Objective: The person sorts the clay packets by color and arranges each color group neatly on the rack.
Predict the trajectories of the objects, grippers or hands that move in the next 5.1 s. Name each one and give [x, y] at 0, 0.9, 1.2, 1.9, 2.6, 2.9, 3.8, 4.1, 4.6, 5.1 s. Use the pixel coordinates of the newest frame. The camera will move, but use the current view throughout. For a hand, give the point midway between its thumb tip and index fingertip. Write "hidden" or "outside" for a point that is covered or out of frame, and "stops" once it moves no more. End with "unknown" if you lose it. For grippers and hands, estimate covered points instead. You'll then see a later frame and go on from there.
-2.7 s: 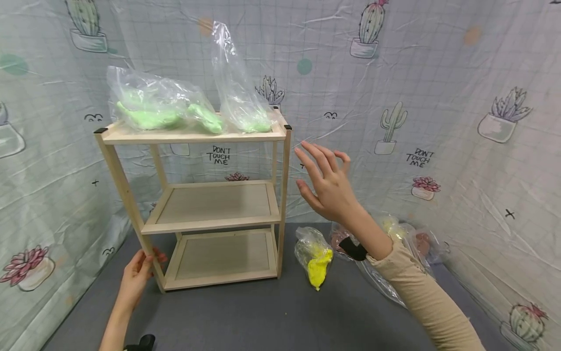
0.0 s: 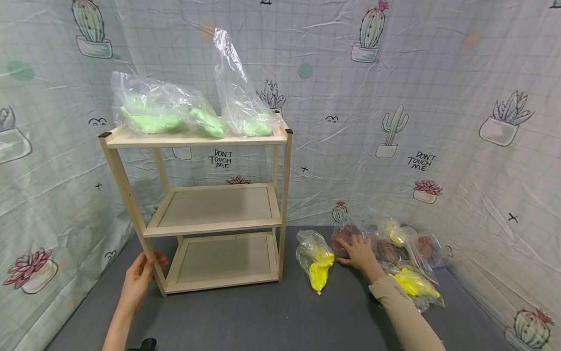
bag of brown clay: [345, 241] [346, 240] [345, 239] [345, 225] [342, 223] [338, 225] [272, 214] [245, 207] stops
right hand: [335, 250] [335, 248] [335, 245] [341, 236] [342, 241] [339, 246] [273, 240] [244, 230] [236, 220] [244, 226]

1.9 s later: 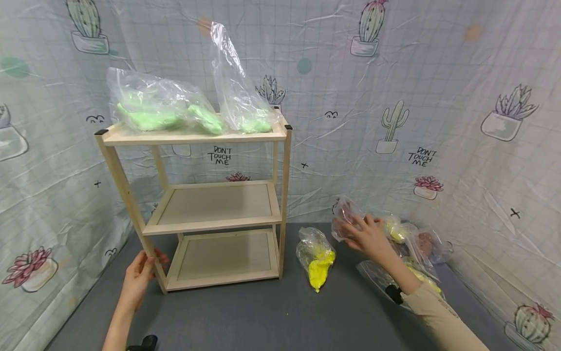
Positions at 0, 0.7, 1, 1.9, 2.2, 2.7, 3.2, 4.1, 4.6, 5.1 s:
bag of brown clay: [345, 222] [343, 220] [338, 222] [272, 211] [245, 205] [243, 204] [243, 204] [200, 202] [186, 202] [188, 203]
right hand: [342, 233] [342, 239] [339, 243] [272, 238] [244, 228] [236, 217] [243, 224] [197, 224] [186, 223] [230, 235]

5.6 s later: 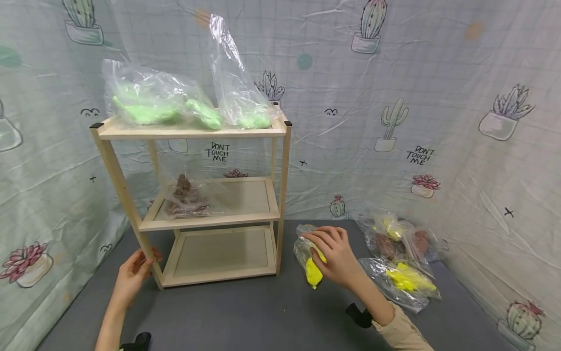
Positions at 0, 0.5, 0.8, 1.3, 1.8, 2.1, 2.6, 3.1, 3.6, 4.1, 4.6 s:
bag of brown clay: [386, 246] [386, 246] [386, 246] [386, 246] [384, 245] [383, 245] [375, 244] [370, 246] [367, 246] [366, 245] [363, 238]
right hand: [304, 242] [363, 237] [378, 242] [379, 249] [373, 254] [375, 257] [373, 254] [360, 254] [360, 256] [358, 252] [355, 246]

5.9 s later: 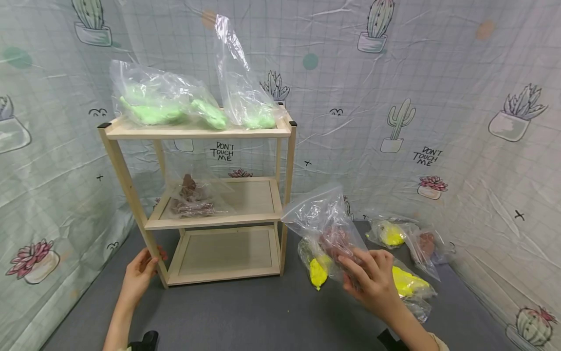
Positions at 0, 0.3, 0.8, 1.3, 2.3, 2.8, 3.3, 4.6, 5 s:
bag of brown clay: [334, 240] [308, 235] [261, 212] [243, 189] [229, 195] stops
right hand: [342, 269] [313, 269] [260, 241] [235, 199] [220, 206] [240, 225] [305, 257] [423, 241] [420, 246]

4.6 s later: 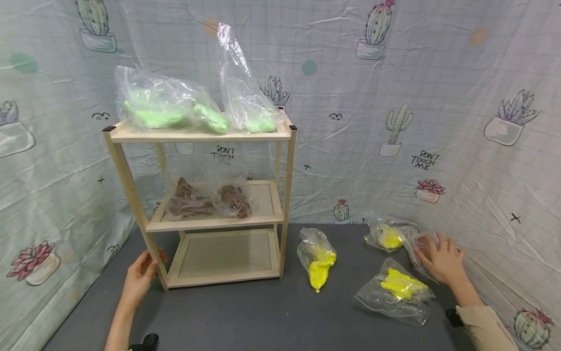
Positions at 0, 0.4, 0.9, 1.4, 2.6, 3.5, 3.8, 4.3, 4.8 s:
bag of brown clay: [425, 248] [423, 250] [422, 249] [421, 249] [427, 258] [421, 256] [405, 253] [379, 249] [348, 241]
right hand: [421, 243] [418, 248] [410, 253] [408, 256] [420, 254] [412, 260] [401, 265] [378, 270] [348, 272]

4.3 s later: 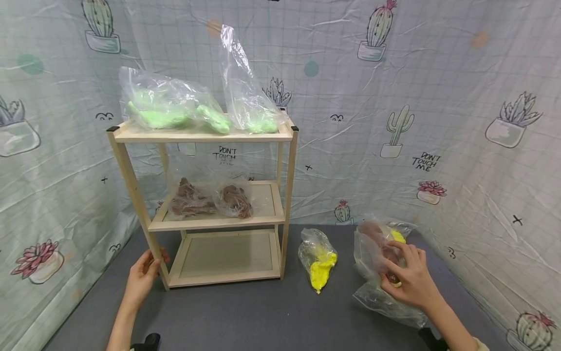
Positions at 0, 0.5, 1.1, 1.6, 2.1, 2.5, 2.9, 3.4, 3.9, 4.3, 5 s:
bag of brown clay: [380, 249] [349, 240] [302, 220] [263, 189] [255, 181] [260, 189] [260, 192] [259, 194] stops
right hand: [378, 270] [349, 272] [302, 256] [263, 218] [252, 196] [253, 197] [252, 204] [247, 207] [252, 220] [277, 241] [316, 253]

